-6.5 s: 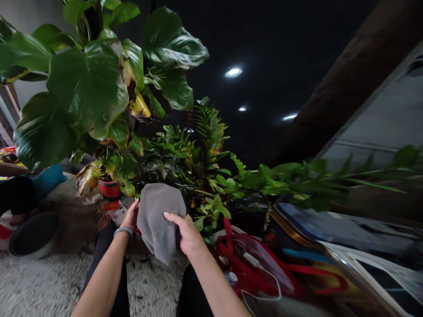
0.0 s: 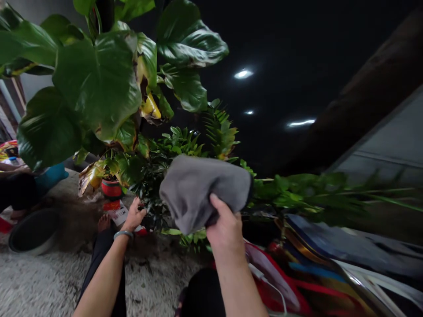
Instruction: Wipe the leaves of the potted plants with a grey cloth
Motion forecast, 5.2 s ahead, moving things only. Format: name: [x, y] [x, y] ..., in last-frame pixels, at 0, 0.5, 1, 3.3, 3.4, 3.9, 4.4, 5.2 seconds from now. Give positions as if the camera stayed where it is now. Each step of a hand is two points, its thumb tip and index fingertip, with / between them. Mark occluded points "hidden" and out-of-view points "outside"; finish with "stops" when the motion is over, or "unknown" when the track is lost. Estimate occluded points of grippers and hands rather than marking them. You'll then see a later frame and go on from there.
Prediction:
grey cloth: [202, 191] [193, 206] [185, 218] [185, 248] [181, 243] [180, 230] [181, 236] [196, 189]
left hand: [149, 210]/[147, 202] [149, 205]/[150, 200] [147, 203]/[147, 199] [192, 258]/[176, 241] [189, 253]/[173, 238] [187, 232]/[171, 216] [188, 215]/[177, 207] [199, 193]/[188, 183]
right hand: [203, 195]/[209, 192] [198, 205]/[201, 202] [192, 213]/[194, 209] unknown

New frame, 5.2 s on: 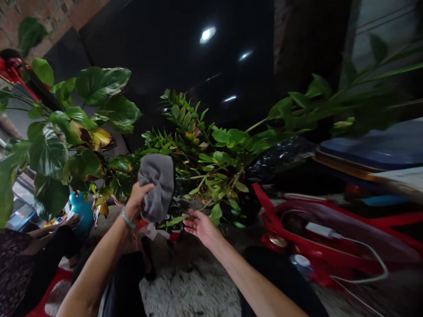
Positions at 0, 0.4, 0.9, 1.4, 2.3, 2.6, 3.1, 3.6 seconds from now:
grey cloth: [157, 185] [147, 183] [156, 244] [171, 252] [158, 229] [132, 182] [136, 181] [157, 179]
left hand: [157, 188]/[152, 183] [146, 182]/[144, 177] [150, 240]/[148, 226] [165, 245]/[164, 233] [152, 216]/[150, 212] [128, 184]/[128, 182] [132, 182]/[134, 181] [154, 179]/[151, 174]
right hand: [190, 212]/[190, 213] [191, 212]/[191, 212] [182, 227]/[180, 211] [173, 227]/[178, 228] [188, 225]/[192, 221] [186, 214]/[186, 210] stops

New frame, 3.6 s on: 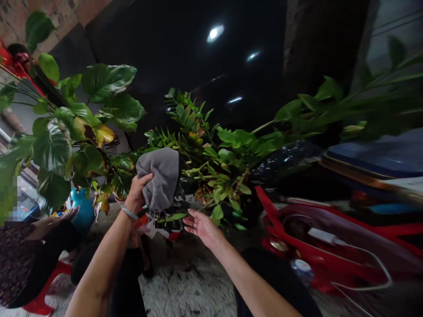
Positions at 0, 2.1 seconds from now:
grey cloth: [159, 177] [165, 197]
left hand: [156, 177]/[153, 172] [160, 187]/[159, 185]

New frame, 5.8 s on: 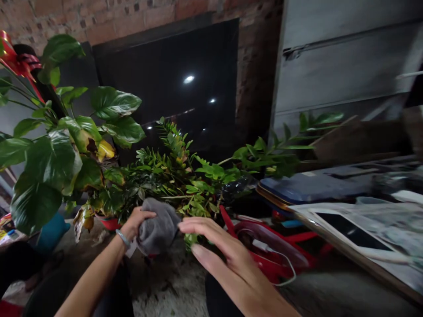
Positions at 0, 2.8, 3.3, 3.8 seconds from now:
grey cloth: hidden [139, 221] [140, 211] [142, 202]

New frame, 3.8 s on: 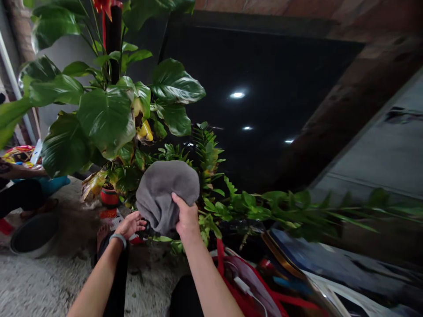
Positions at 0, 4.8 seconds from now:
grey cloth: [167, 194] [150, 224]
right hand: [171, 197]/[175, 194] [157, 212]/[159, 211]

